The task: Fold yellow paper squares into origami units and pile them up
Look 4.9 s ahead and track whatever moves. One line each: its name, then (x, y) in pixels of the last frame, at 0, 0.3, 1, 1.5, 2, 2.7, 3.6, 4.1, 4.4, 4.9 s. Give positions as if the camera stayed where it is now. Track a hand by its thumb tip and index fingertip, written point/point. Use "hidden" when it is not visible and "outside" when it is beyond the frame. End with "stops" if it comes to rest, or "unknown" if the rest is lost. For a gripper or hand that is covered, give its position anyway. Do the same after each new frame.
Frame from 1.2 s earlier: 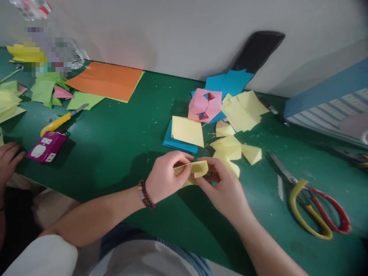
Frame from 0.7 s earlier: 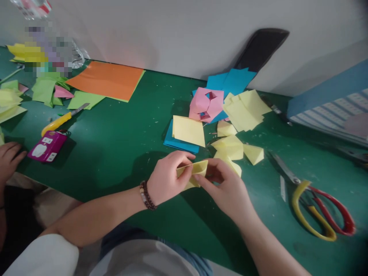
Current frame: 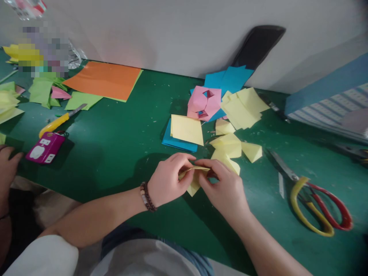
folded yellow origami unit: (194, 178) (194, 178) (190, 166) (195, 164) (199, 170) (199, 168) (199, 162) (203, 164) (197, 167) (192, 167)
left hand: (191, 169)/(194, 170) (189, 169)/(191, 169) (181, 162)/(184, 155) (189, 162)/(193, 159) (194, 172)/(196, 166) (191, 165)/(191, 163) (201, 166)/(196, 169) (206, 180)/(202, 172) (201, 169)/(204, 172) (200, 170)/(200, 171)
right hand: (201, 170)/(195, 164) (200, 169)/(193, 165) (209, 166)/(204, 153) (198, 169)/(202, 166) (196, 168)/(197, 157) (200, 167)/(200, 156) (207, 172)/(209, 164) (215, 164)/(213, 153) (207, 167)/(207, 164) (199, 172)/(201, 172)

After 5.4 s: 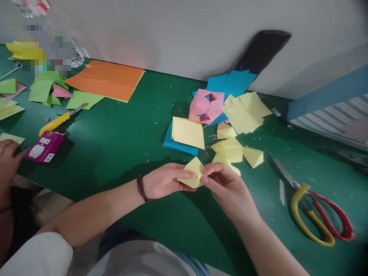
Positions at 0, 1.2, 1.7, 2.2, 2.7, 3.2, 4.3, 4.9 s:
folded yellow origami unit: (193, 173) (193, 172) (189, 168) (191, 166) (195, 168) (198, 171) (203, 169) (205, 171)
left hand: (201, 174)/(201, 174) (200, 174)/(201, 171) (199, 177)/(197, 173) (200, 173)/(200, 169) (201, 174)/(202, 169) (200, 177)/(202, 172) (198, 176)/(209, 171) (197, 173)/(206, 170)
right hand: (201, 176)/(203, 175) (202, 177)/(199, 171) (201, 180)/(195, 171) (202, 179)/(195, 173) (206, 172)/(206, 161) (207, 175)/(203, 152) (210, 170)/(209, 151) (208, 173)/(211, 151)

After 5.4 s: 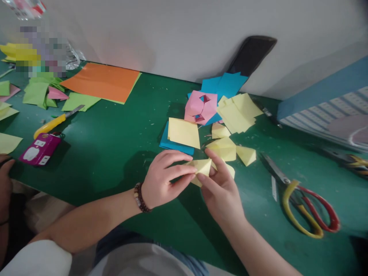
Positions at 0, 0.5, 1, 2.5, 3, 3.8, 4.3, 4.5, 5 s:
folded yellow origami unit: (200, 169) (199, 172) (198, 170) (191, 171) (189, 173) (188, 175) (188, 172) (189, 172) (192, 170)
left hand: (193, 172)/(198, 171) (195, 175)/(197, 173) (194, 174)/(198, 175) (198, 176)/(198, 159) (198, 183)/(200, 158) (195, 179)/(193, 154) (195, 172)/(193, 158) (195, 174)/(196, 162) (190, 166)/(188, 153)
right hand: (199, 171)/(205, 150) (198, 172)/(203, 149) (199, 173)/(203, 149) (195, 175)/(193, 169) (195, 176)/(192, 168) (197, 172)/(193, 166) (193, 178)/(192, 172) (194, 178)/(192, 172) (198, 174)/(201, 161)

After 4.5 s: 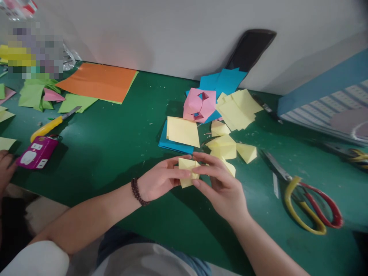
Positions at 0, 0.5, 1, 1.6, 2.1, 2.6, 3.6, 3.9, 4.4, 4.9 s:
folded yellow origami unit: (189, 172) (192, 170) (189, 166) (196, 165) (195, 167) (196, 170) (237, 171) (230, 172) (230, 172) (223, 168)
left hand: (195, 174)/(195, 161) (189, 166)/(188, 152) (189, 165)/(187, 151) (195, 174)/(192, 146) (190, 166)/(187, 145) (188, 165)/(186, 148) (187, 159)/(187, 150) (186, 158)/(188, 151) (205, 200)/(218, 179) (204, 205)/(218, 179)
right hand: (194, 178)/(192, 172) (198, 173)/(201, 160) (198, 170)/(196, 163) (207, 167)/(205, 154) (208, 167)/(206, 156) (204, 182)/(204, 169) (239, 175)/(233, 165) (234, 177)/(234, 168) (233, 177)/(228, 159) (230, 175)/(219, 159)

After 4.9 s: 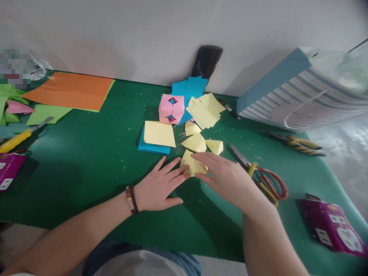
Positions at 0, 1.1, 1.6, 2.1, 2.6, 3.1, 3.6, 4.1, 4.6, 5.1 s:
folded yellow origami unit: (194, 163) (190, 159) (188, 157) stops
yellow paper square: (159, 134) (159, 134) (159, 134) (160, 137) (173, 171) (165, 163) (170, 171) (170, 171) (170, 172) (171, 160)
left hand: (183, 200)/(193, 174) (180, 197)/(184, 183) (156, 154)/(162, 150) (153, 145)/(152, 147) (152, 174)/(148, 140) (159, 163)/(165, 165) (166, 176)/(170, 175) (167, 172)/(171, 175) (167, 171)/(171, 174) (161, 161)/(168, 167)
right hand: (202, 169)/(192, 156) (194, 163)/(191, 156) (194, 162)/(195, 152) (191, 165)/(193, 159) (190, 175)/(183, 174) (178, 171)/(176, 170) (177, 167)/(184, 168) (177, 168)/(183, 167) (179, 168)/(184, 167) (169, 172)/(169, 177)

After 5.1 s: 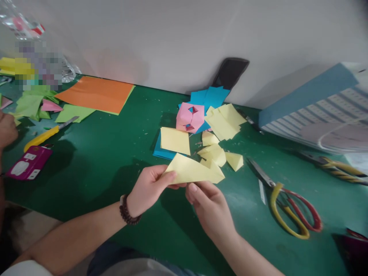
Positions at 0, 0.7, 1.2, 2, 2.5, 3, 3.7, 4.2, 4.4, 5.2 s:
yellow paper square: (190, 170) (189, 170) (177, 162) (187, 166) (181, 168) (186, 167) (186, 167) (194, 163) (184, 166) (183, 181)
left hand: (180, 171)/(185, 176) (180, 171)/(185, 175) (170, 164)/(175, 165) (190, 192)/(191, 178) (188, 185)/(187, 182) (181, 174)/(173, 178) (172, 165)/(164, 171) (154, 149)/(156, 147) (177, 169)/(182, 172) (180, 171)/(180, 177)
right hand: (189, 183)/(186, 188) (200, 176)/(202, 195) (235, 166)/(225, 158) (195, 176)/(197, 185) (186, 182)/(187, 182) (187, 180)/(195, 190) (189, 180)/(199, 190) (196, 176)/(206, 187) (189, 180)/(197, 189) (196, 188)/(192, 192)

